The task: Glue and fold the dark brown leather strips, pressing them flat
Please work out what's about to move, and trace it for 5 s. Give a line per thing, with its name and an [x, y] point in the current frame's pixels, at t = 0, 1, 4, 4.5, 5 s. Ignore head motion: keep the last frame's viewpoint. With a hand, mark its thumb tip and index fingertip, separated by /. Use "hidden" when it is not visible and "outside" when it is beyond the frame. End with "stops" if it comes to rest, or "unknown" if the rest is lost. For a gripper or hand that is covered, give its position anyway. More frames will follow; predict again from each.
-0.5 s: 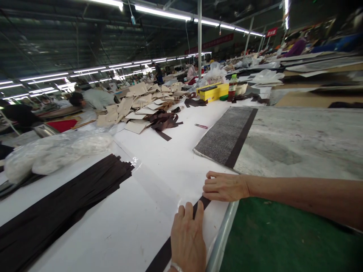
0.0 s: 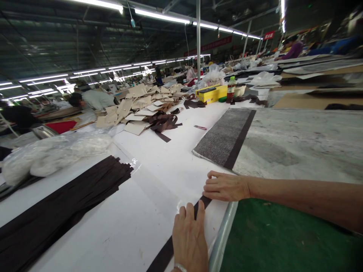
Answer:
dark brown leather strip: [172, 245] [175, 242] outside hidden hidden
right hand: [210, 196]/[208, 196] [218, 191]/[209, 190] [87, 186]/[83, 183] [202, 165]/[195, 165] [231, 166]/[229, 168]

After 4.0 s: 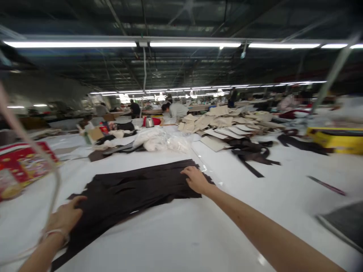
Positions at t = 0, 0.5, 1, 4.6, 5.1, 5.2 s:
right hand: [182, 179]/[179, 174] outside/[362, 259] outside unknown

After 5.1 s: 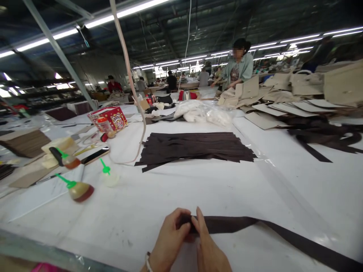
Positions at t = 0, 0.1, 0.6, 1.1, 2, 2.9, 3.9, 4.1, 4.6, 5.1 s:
dark brown leather strip: [278, 229] [284, 236] [265, 262] [248, 244] [212, 241] [206, 237] [206, 235] [214, 237] [232, 242] [241, 244]
left hand: [194, 224]/[195, 216] [189, 224]/[191, 216] [170, 213]/[168, 208] [161, 215]/[156, 207] [144, 227]/[143, 215] [142, 243]/[150, 227] [139, 241]/[148, 227] [139, 240]/[150, 229] [143, 237]/[159, 221] [146, 229]/[159, 219]
right hand: [200, 243]/[197, 211] [201, 241]/[195, 211] [206, 247]/[194, 231] outside [165, 224]/[158, 224] [161, 225]/[152, 227] [165, 228]/[148, 217] [169, 226]/[158, 223] [173, 233]/[168, 233] [183, 233]/[174, 233]

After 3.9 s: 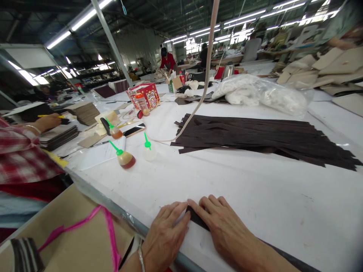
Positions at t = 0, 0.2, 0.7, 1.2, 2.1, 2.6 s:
dark brown leather strip: [284, 258] [297, 265] outside outside outside outside
left hand: [184, 225]/[193, 214] [184, 224]/[195, 217] [187, 222]/[205, 212] [192, 217]/[206, 210] [202, 231]/[231, 226] [253, 258]/[275, 251]
right hand: [210, 220]/[190, 203] [215, 219]/[202, 213] [223, 230]/[216, 229] [238, 237]/[226, 233] [280, 266]/[274, 267] outside

